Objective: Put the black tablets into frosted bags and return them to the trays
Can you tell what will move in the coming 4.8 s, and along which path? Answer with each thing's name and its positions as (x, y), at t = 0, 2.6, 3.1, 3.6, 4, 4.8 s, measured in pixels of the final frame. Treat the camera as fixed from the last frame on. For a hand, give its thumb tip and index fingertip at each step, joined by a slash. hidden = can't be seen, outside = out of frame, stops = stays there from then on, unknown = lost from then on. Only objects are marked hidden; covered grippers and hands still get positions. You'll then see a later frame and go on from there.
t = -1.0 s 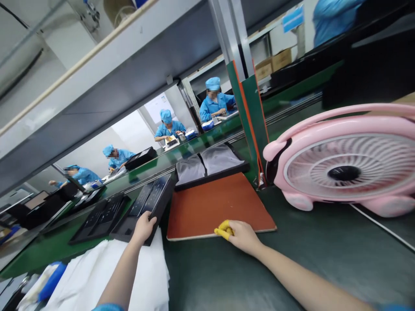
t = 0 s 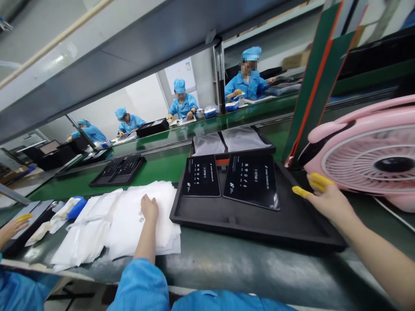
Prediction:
black tablet: (252, 181) (263, 233) (227, 241) (224, 228) (205, 223) (237, 213)
frosted plastic bag: (144, 219) (179, 246) (188, 238) (196, 230) (202, 225) (237, 213)
left hand: (153, 199)/(150, 198) (205, 223)/(202, 235) unknown

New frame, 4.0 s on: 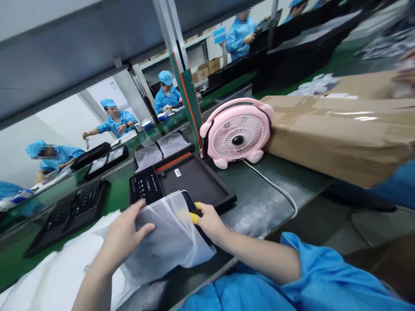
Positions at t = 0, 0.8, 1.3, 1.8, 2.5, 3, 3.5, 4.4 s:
black tablet: (165, 235) (190, 208) (199, 184) (215, 180) stops
black tablet: (146, 188) (146, 188) (146, 188) (146, 188) (154, 190) (159, 196) (170, 210) (136, 215)
frosted plastic bag: (162, 239) (190, 208) (200, 184) (217, 181) stops
frosted plastic bag: hidden (86, 273) (86, 273) (86, 273) (86, 271) (86, 259) (128, 264) (132, 216)
left hand: (153, 222)/(148, 212) (168, 202)/(167, 202) (175, 188)/(171, 183) (119, 242)/(118, 242) (108, 243)/(113, 243) (89, 237)/(95, 241) (134, 227)/(136, 233) (159, 187)/(159, 182)
right hand: (179, 216)/(182, 215) (154, 141)/(159, 140) (200, 187)/(200, 188) (151, 190)/(151, 186) (132, 172)/(138, 171) unknown

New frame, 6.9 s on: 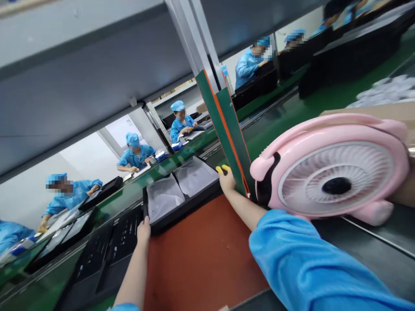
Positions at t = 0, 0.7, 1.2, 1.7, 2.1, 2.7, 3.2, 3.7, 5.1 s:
black foam tray: (107, 257) (107, 257) (105, 254) outside outside (226, 289) outside outside outside
black tablet: (123, 238) (123, 238) (124, 237) (110, 276) (167, 261) (226, 232) (230, 237) (231, 237) hidden
black tablet: (95, 255) (95, 255) (94, 251) (85, 292) (115, 280) (165, 266) outside outside outside
left hand: (145, 218)/(147, 222) (149, 223)/(145, 226) (141, 246)/(138, 250) outside outside outside outside outside outside

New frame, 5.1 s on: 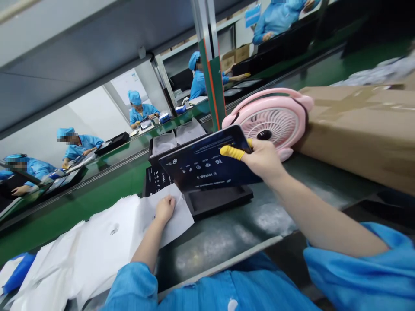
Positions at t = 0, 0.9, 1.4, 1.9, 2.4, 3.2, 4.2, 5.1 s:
black tablet: hidden (202, 183) (184, 198) (183, 192) (177, 216) (196, 221) hidden (201, 182)
frosted plastic bag: (163, 218) (162, 217) (145, 204) (159, 189) (174, 217) (198, 221) hidden (201, 182)
left hand: (173, 201)/(174, 206) (164, 199)/(165, 206) (153, 190)/(149, 202) (188, 190)/(185, 202) (171, 200)/(167, 191) (174, 206)/(172, 210) unknown

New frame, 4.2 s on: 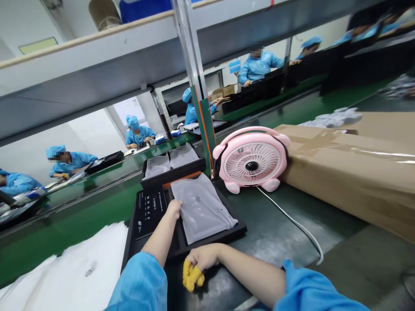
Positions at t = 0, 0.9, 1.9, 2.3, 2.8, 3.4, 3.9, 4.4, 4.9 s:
black tablet: (150, 211) (150, 211) (138, 215) (135, 219) (133, 220) (144, 203) (187, 212) (166, 257) (160, 255)
frosted plastic bag: (89, 273) (89, 273) (89, 273) (83, 273) (88, 277) (114, 307) (126, 298) (120, 284) (112, 269)
right hand: (194, 289)/(189, 290) (149, 213)/(150, 209) (122, 200)/(126, 194) (119, 205)/(123, 199) (117, 208)/(120, 199) (132, 201)/(142, 188) (204, 213)/(206, 202) (184, 263)/(187, 253) (182, 247)/(184, 239)

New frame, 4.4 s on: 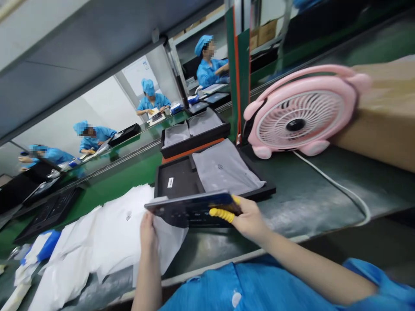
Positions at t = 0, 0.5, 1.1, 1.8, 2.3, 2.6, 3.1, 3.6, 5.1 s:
black foam tray: (206, 181) (206, 181) (206, 181) (206, 181) (206, 181) (206, 181) (209, 182) (174, 136) (192, 125)
black tablet: (224, 168) (224, 168) (224, 168) (224, 168) (224, 168) (224, 168) (226, 171) (194, 124) (201, 118)
black tablet: (195, 210) (188, 208) (178, 216) (176, 197) (182, 192) (176, 180) (178, 187) (147, 145) (172, 130)
frosted plastic bag: (224, 168) (224, 168) (224, 168) (224, 168) (224, 168) (224, 168) (226, 171) (194, 124) (201, 118)
frosted plastic bag: (156, 226) (149, 215) (179, 219) (179, 197) (183, 191) (177, 180) (179, 186) (147, 144) (172, 130)
right hand: (214, 215)/(215, 208) (210, 203)/(210, 198) (199, 205)/(203, 209) (209, 179)/(213, 169) (209, 98)/(209, 110) (257, 162)/(259, 160) (257, 171)/(254, 167) (217, 128)/(221, 120) (198, 181)/(195, 184)

